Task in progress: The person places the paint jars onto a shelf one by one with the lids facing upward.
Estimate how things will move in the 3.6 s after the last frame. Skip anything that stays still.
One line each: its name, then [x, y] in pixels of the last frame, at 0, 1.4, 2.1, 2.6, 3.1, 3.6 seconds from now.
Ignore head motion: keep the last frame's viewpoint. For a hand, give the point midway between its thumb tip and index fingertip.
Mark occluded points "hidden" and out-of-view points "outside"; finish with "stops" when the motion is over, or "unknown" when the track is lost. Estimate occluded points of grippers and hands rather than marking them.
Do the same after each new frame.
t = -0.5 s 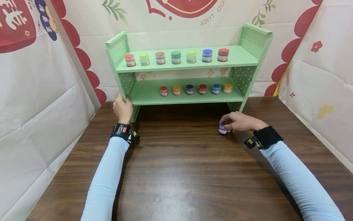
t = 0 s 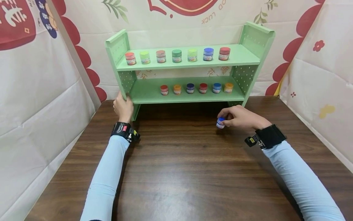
small paint jar with blue lid: [221, 123] [151, 96] [151, 96] [148, 92] stops
right hand: [226, 121] [155, 94] [155, 96] [153, 95] [156, 95] [166, 112]

